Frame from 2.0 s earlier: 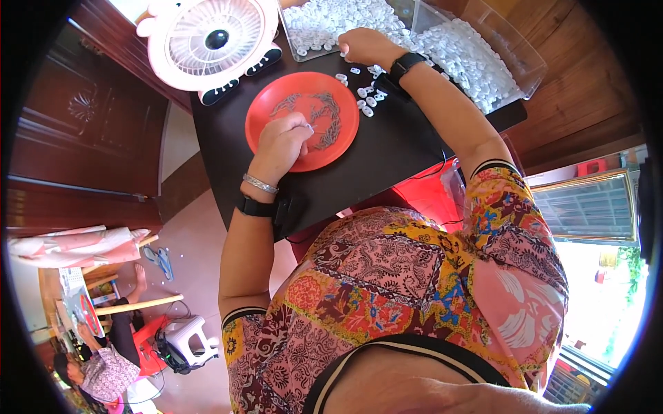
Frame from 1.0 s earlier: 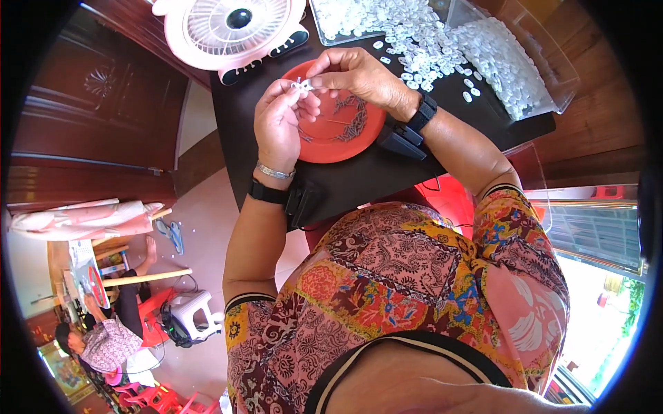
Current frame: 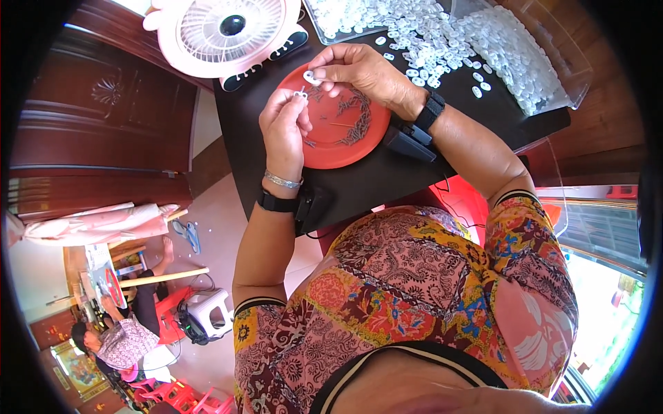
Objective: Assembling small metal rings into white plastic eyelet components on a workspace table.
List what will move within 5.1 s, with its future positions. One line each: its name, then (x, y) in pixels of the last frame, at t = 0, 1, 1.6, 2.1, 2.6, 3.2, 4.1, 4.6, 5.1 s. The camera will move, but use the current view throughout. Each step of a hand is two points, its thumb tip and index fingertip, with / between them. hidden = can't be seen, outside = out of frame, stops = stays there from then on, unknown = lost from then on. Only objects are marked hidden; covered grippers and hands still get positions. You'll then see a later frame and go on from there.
white oval plastic eyelet cap: (312, 78) (306, 91) (305, 94) (309, 95) (309, 97) (308, 98) (308, 95) hidden hidden
right hand: (315, 70)/(310, 71) (311, 88)/(306, 87) (312, 91)/(306, 88) (314, 112)/(302, 88) (313, 111)/(302, 94) (310, 114)/(301, 93) (310, 112)/(301, 94) outside (430, 12)/(428, 6)

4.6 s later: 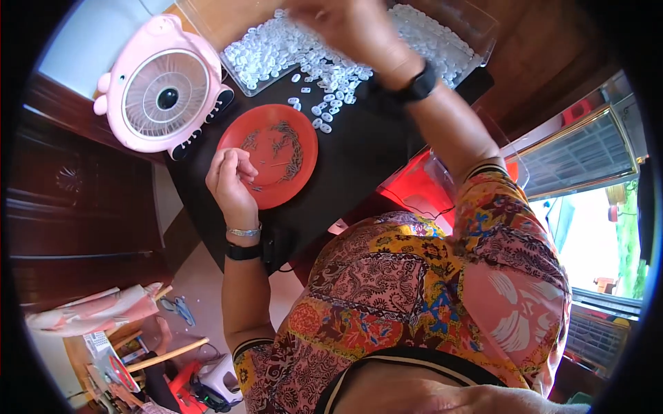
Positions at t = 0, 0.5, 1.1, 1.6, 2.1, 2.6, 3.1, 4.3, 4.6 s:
small white plastic eyelet base: hidden hidden (300, 75) (242, 140) (233, 146) (237, 147) (237, 148) (226, 149) (226, 149)
left hand: (228, 150)/(244, 154) (236, 146)/(250, 151) (238, 146)/(252, 151) (240, 141)/(253, 145) (230, 146)/(242, 150) (234, 147)/(243, 151) (233, 147)/(243, 152) (221, 149)/(231, 153) unknown
right hand: (298, 19)/(294, 10) (335, 35)/(332, 30) (313, 86)/(314, 81) (251, 140)/(250, 135) (264, 138)/(258, 135) (277, 147)/(274, 141) (273, 151)/(270, 144) (278, 156)/(275, 148) (277, 154)/(274, 148)

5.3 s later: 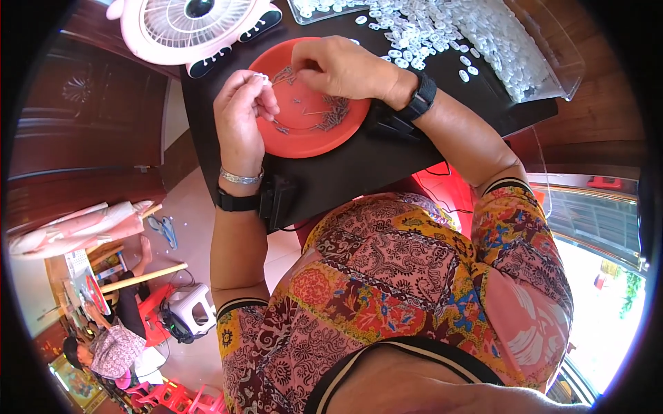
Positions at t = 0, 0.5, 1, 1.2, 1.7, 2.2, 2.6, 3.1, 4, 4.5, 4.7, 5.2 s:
small white plastic eyelet base: (261, 78) (281, 79) (287, 82) (287, 83) (282, 78) (256, 76) (270, 78) (274, 79) (274, 77) (277, 79) (273, 79) (271, 80)
white oval plastic eyelet cap: hidden hidden hidden hidden hidden hidden hidden (362, 20) (329, 34) (360, 1) hidden hidden
left hand: (255, 78)/(267, 84) (277, 79)/(285, 89) (286, 83)/(293, 94) (287, 83)/(293, 95) (280, 79)/(287, 89) (253, 77)/(262, 85) (265, 79)/(276, 87) (269, 80)/(278, 90) (271, 80)/(282, 89) (272, 81)/(282, 91) (270, 81)/(277, 91) (265, 82)/(276, 90)
right hand: (307, 79)/(304, 71) (293, 60)/(288, 64) (285, 69)/(291, 79) (285, 72)/(292, 81) (286, 65)/(293, 69) (391, 18)/(395, 15) (397, 15)/(398, 15) (369, 30)/(371, 24) (335, 35)/(323, 26) (367, 3)/outside outside outside

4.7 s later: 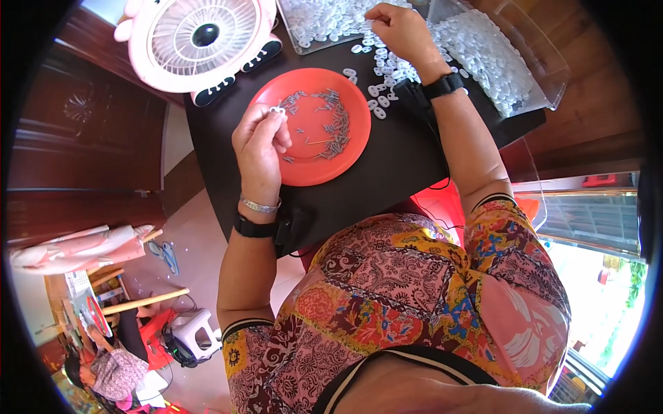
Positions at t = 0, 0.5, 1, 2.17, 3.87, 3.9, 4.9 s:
right hand: (377, 20)/(372, 17) (392, 12)/(389, 10) (382, 18)/(382, 15) (380, 45)/(376, 43) (373, 50)/(371, 43) (374, 50)/(371, 43) (365, 50)/(357, 47)

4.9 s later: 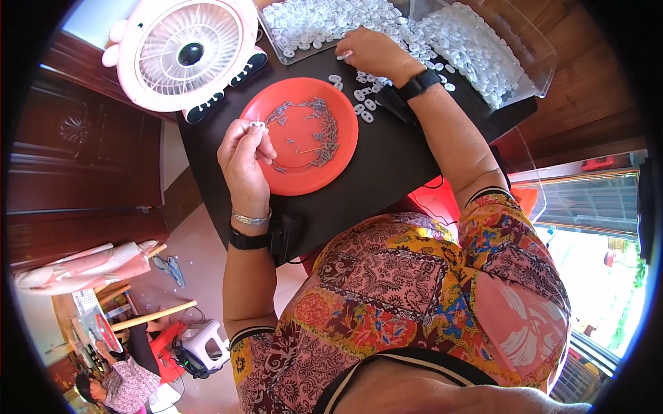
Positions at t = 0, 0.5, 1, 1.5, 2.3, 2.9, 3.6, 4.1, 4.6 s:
small white plastic eyelet base: (258, 125) (259, 124) (278, 125) (273, 125) (270, 126) (268, 125) (273, 126) stops
small metal pin: (259, 119) (260, 118) (280, 119) hidden hidden (269, 119) (275, 120) stops
white oval plastic eyelet cap: (343, 55) (334, 52) (288, 108) (278, 121) (277, 122) (280, 105) (277, 110) stops
left hand: (253, 126)/(263, 132) (254, 127)/(264, 132) (273, 127)/(283, 131) (267, 128)/(280, 131) (263, 129)/(276, 132) (263, 127)/(274, 134) (272, 127)/(277, 135) stops
right hand: (348, 55)/(341, 52) (336, 54)/(335, 49) (297, 108)/(279, 103) (290, 128)/(268, 120) (286, 132)/(271, 123) (284, 106)/(278, 105) stops

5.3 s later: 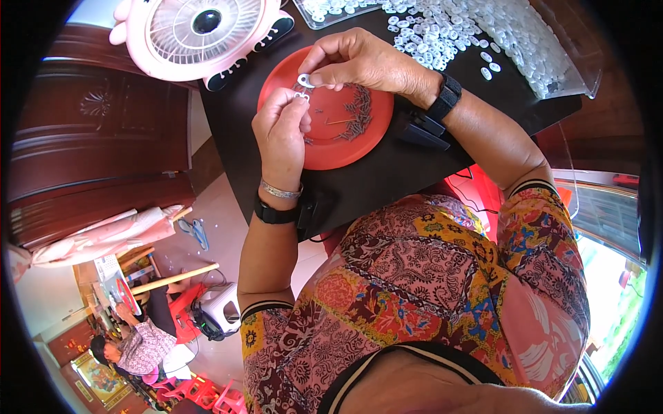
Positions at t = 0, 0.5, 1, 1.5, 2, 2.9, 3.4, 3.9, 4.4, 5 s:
white oval plastic eyelet cap: (306, 81) (301, 90) (302, 89) (306, 93) (302, 93) (294, 93) hidden hidden hidden hidden
left hand: (301, 98)/(305, 107) (302, 97)/(307, 106) (296, 93)/(310, 94) (291, 92)/(312, 94) (290, 97)/(314, 101) (278, 94)/(296, 100) (281, 92)/(303, 104) stops
right hand: (311, 80)/(304, 78) (311, 92)/(301, 85) (317, 104)/(299, 88) (313, 108)/(300, 89) (309, 110)/(301, 96) (303, 113)/(298, 94) unknown

